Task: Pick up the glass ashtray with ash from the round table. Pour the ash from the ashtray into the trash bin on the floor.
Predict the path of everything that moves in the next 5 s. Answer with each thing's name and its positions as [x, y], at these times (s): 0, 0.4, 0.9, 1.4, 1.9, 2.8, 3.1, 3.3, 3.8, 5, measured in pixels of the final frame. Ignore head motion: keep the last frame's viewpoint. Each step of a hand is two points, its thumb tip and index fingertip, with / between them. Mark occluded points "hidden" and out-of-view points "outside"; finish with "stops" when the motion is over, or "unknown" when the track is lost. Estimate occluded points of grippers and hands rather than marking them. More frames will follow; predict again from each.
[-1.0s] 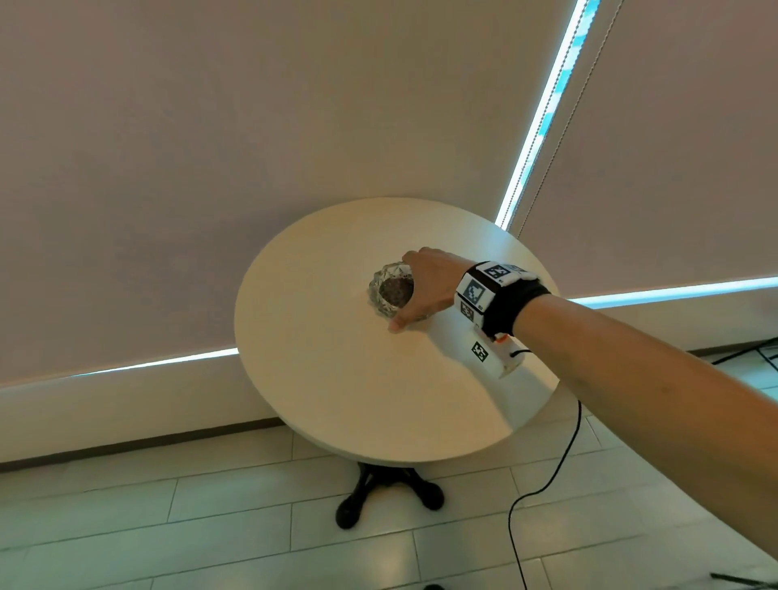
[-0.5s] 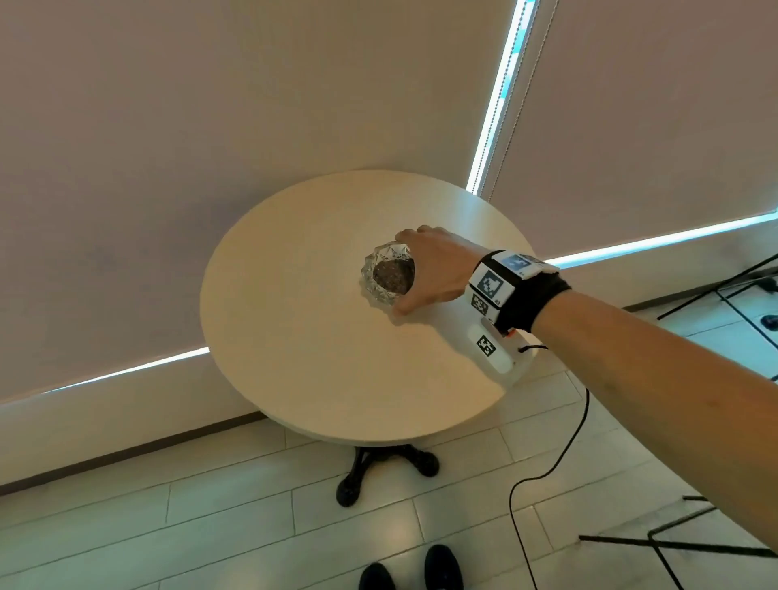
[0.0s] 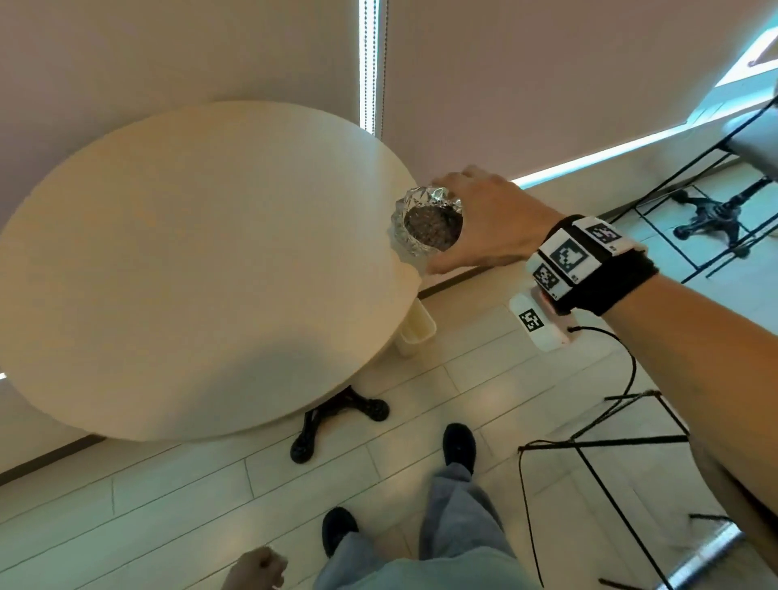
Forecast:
glass ashtray: hidden [528, 219] [472, 289] [427, 311] [415, 309] [415, 311] [412, 315] stops

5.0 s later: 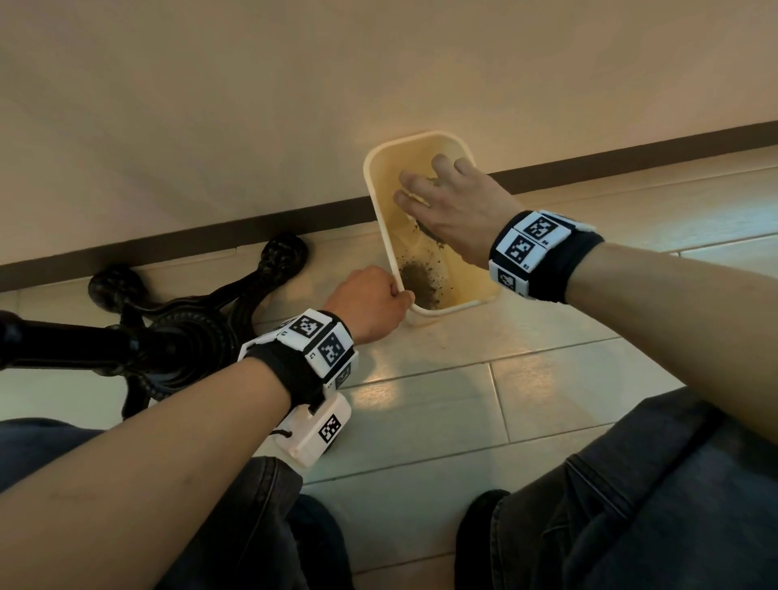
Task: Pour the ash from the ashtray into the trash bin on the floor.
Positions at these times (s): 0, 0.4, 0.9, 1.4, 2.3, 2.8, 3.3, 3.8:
right hand: [445, 218]/[404, 183] [412, 217]/[405, 199] [405, 223]/[404, 212] [409, 214]/[398, 199] [411, 206]/[401, 190] [412, 209]/[403, 195] [424, 210]/[407, 191] [441, 266]/[443, 186]

